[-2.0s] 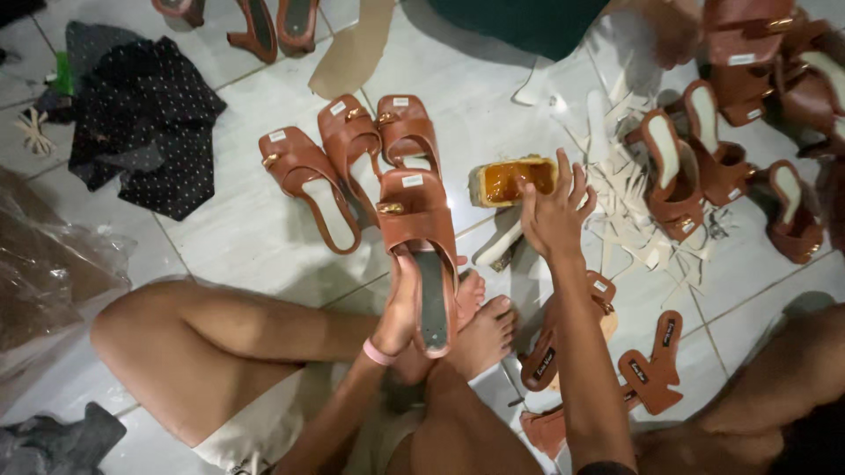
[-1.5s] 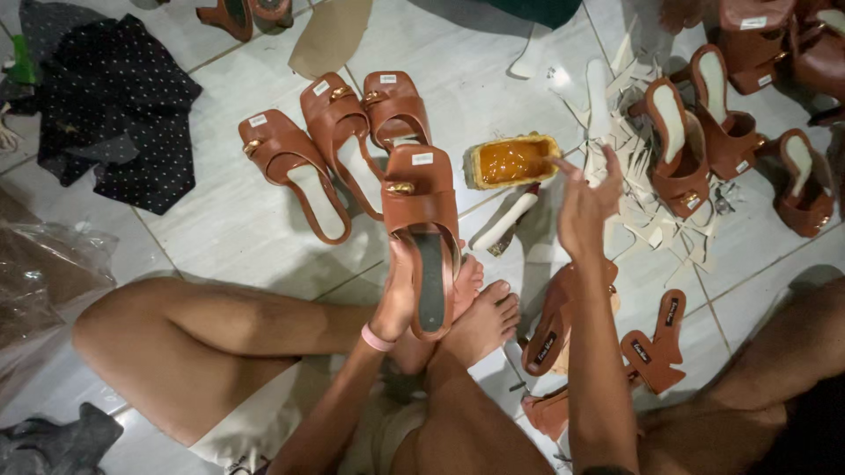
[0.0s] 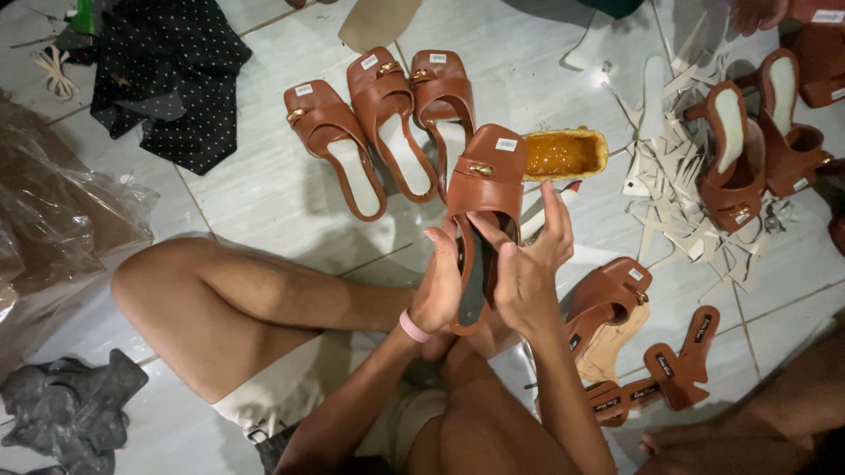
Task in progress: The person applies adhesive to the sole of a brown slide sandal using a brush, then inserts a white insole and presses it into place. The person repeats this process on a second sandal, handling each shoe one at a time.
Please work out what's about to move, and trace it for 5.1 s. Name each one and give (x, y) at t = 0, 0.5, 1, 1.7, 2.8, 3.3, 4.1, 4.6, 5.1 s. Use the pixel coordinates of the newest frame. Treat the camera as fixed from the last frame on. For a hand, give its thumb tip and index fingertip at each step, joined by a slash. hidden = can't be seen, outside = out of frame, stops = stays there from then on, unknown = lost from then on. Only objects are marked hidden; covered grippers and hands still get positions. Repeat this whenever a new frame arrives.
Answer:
brown heeled slide sandal with gold buckle and dark footbed: (481, 222) (480, 222) (477, 220) (485, 219) (484, 194) (489, 195) (466, 204) (473, 215) (477, 204)
left hand: (429, 229)/(482, 209) (427, 226)/(480, 209) (425, 220)/(484, 215) (427, 227)/(485, 214) (407, 208)/(473, 180) (416, 209)/(478, 181) (416, 204)/(482, 212) (428, 220)/(486, 223) (414, 215)/(477, 198)
right hand: (512, 244)/(479, 217) (497, 256)/(477, 229) (501, 250)/(476, 230) (503, 248)/(482, 218) (493, 231)/(472, 207) (496, 220)/(477, 195) (594, 196)/(566, 177) (603, 158)/(582, 149) (753, 195)/(713, 154)

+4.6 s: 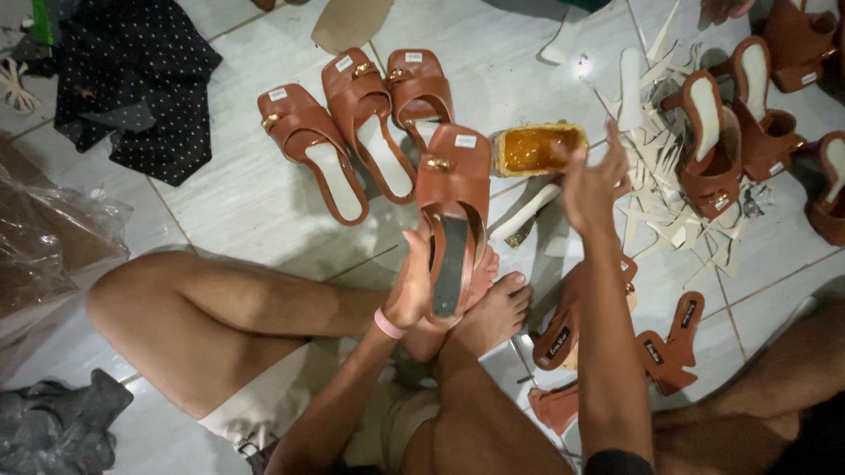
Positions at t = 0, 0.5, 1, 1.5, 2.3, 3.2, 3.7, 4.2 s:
brown heeled slide sandal with gold buckle and dark footbed: (452, 219) (455, 208) (469, 211) (468, 205) (474, 216) (483, 224) (491, 234) (501, 223)
left hand: (405, 227)/(466, 226) (391, 223)/(456, 201) (378, 245)/(461, 201) (383, 241)/(465, 201) (377, 256)/(470, 216) (399, 249)/(478, 211) (415, 266)/(473, 216) (419, 241)/(483, 227)
right hand: (581, 154)/(561, 146) (729, 186)/(688, 146) (512, 295)/(467, 258) (485, 314)/(459, 275) (499, 319)/(473, 276) (531, 284)/(491, 245) (507, 285)/(480, 245) (577, 300)/(555, 248)

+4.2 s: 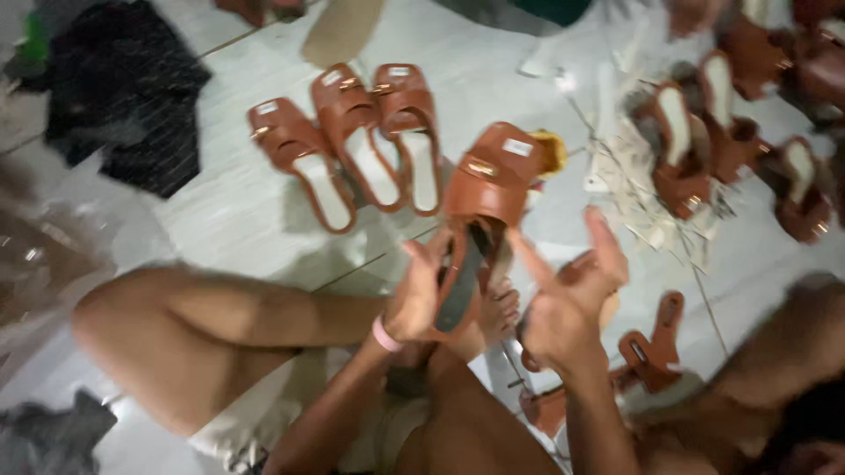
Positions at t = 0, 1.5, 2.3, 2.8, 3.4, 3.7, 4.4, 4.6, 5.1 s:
brown heeled slide sandal with gold buckle and dark footbed: (481, 224) (469, 207) (469, 214) (464, 215) (448, 214) (457, 214) (460, 216) (453, 212) (458, 220)
left hand: (403, 242)/(465, 229) (378, 225)/(463, 202) (380, 238)/(452, 201) (372, 243)/(452, 203) (364, 242)/(439, 201) (364, 238)/(449, 206) (368, 232)/(440, 203) (364, 229)/(437, 201) (368, 230)/(445, 206)
right hand: (548, 292)/(528, 246) (491, 326)/(452, 287) (488, 293)/(462, 257) (475, 313)/(453, 274) (453, 350)/(425, 317) (464, 323)/(440, 290) (454, 341)/(428, 310) (447, 354)/(421, 329) (449, 356)/(421, 333)

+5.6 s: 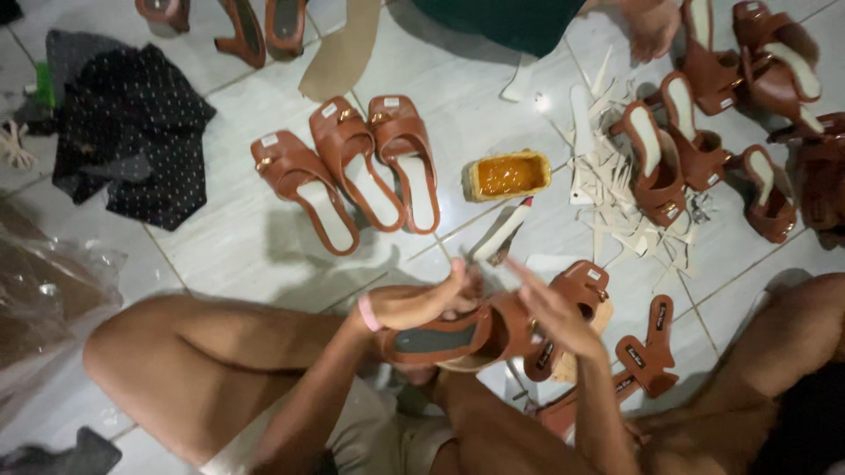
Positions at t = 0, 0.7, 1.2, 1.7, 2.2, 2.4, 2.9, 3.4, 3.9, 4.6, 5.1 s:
brown heeled slide sandal with gold buckle and dark footbed: (462, 332) (430, 292) (447, 300) (452, 304) (457, 315) (455, 327) (457, 327) (456, 329) (458, 331) (456, 334) (447, 331)
left hand: (449, 268)/(474, 289) (425, 279)/(393, 225) (447, 308)/(420, 235) (447, 314)/(423, 235) (448, 329)/(434, 245) (447, 338)/(437, 253) (444, 337)/(434, 250) (445, 340)/(435, 251) (446, 343)/(435, 254) (446, 347)/(433, 255) (437, 340)/(422, 252)
right hand: (523, 286)/(514, 258) (528, 235)/(514, 217) (512, 172)/(533, 145) (590, 189)/(572, 178) (536, 273)/(539, 237) (505, 285)/(484, 247) (489, 291)/(461, 257) (506, 287)/(486, 249) (510, 289)/(489, 254) (483, 294)/(465, 261) (472, 317)/(448, 285)

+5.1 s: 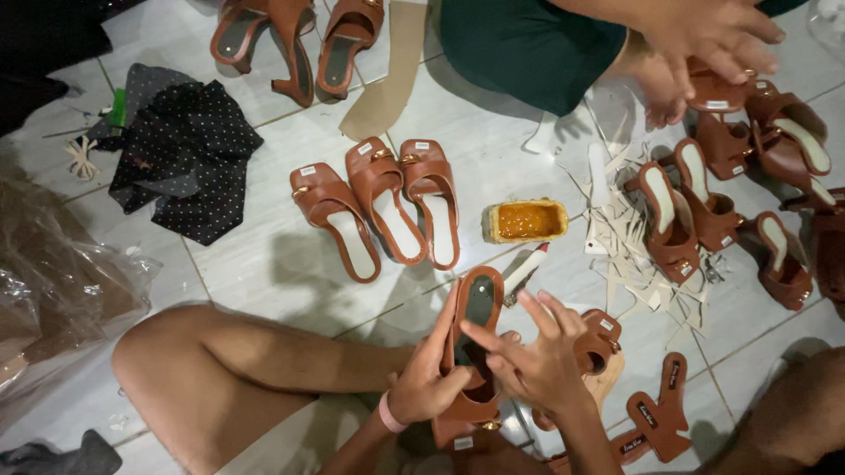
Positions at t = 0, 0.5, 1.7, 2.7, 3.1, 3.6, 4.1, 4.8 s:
brown heeled slide sandal with gold buckle and dark footbed: (470, 359) (473, 360) (475, 361) (480, 347) (475, 334) (484, 340) (480, 350) (481, 348)
left hand: (460, 367)/(452, 282) (460, 369)/(457, 284) (464, 369)/(462, 285) (475, 363)/(466, 303) (470, 353)/(460, 291) (477, 360)/(472, 294) (475, 373)/(471, 302) (475, 370)/(472, 300)
right hand: (496, 347)/(474, 315) (500, 340)/(476, 313) (515, 310)/(498, 281) (552, 222)/(545, 213) (600, 234)/(581, 223) (605, 328)/(577, 270) (527, 332)/(497, 294) (514, 331)/(497, 292)

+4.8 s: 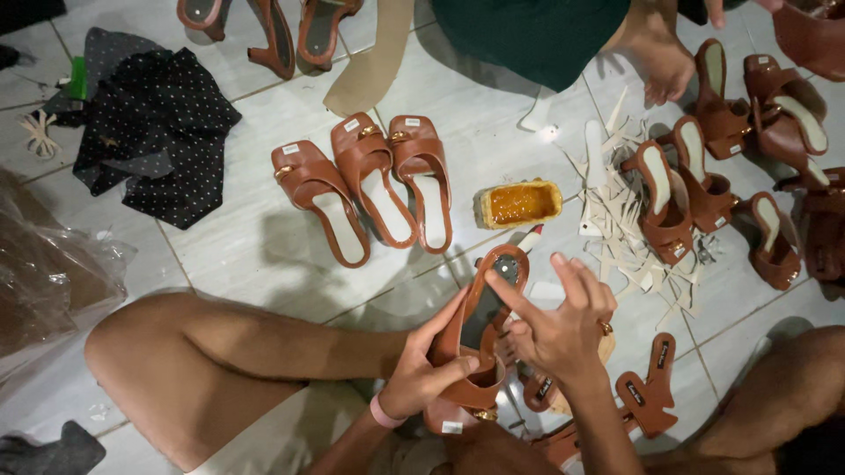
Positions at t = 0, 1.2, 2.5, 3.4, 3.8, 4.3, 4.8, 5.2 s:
brown heeled slide sandal with gold buckle and dark footbed: (477, 340) (480, 343) (485, 343) (493, 347) (492, 346) (491, 342) (462, 276) (427, 287)
left hand: (471, 364)/(467, 290) (476, 366)/(474, 289) (480, 363)/(478, 289) (489, 369)/(488, 293) (486, 369)/(488, 293) (481, 361)/(486, 292) (353, 276)/(416, 232) (366, 266)/(438, 244)
right hand: (513, 323)/(495, 282) (509, 340)/(486, 308) (498, 354)/(482, 329) (554, 302)/(529, 268) (567, 301)/(544, 268) (584, 308)/(549, 285) (589, 311)/(565, 269) (554, 239)/(539, 220)

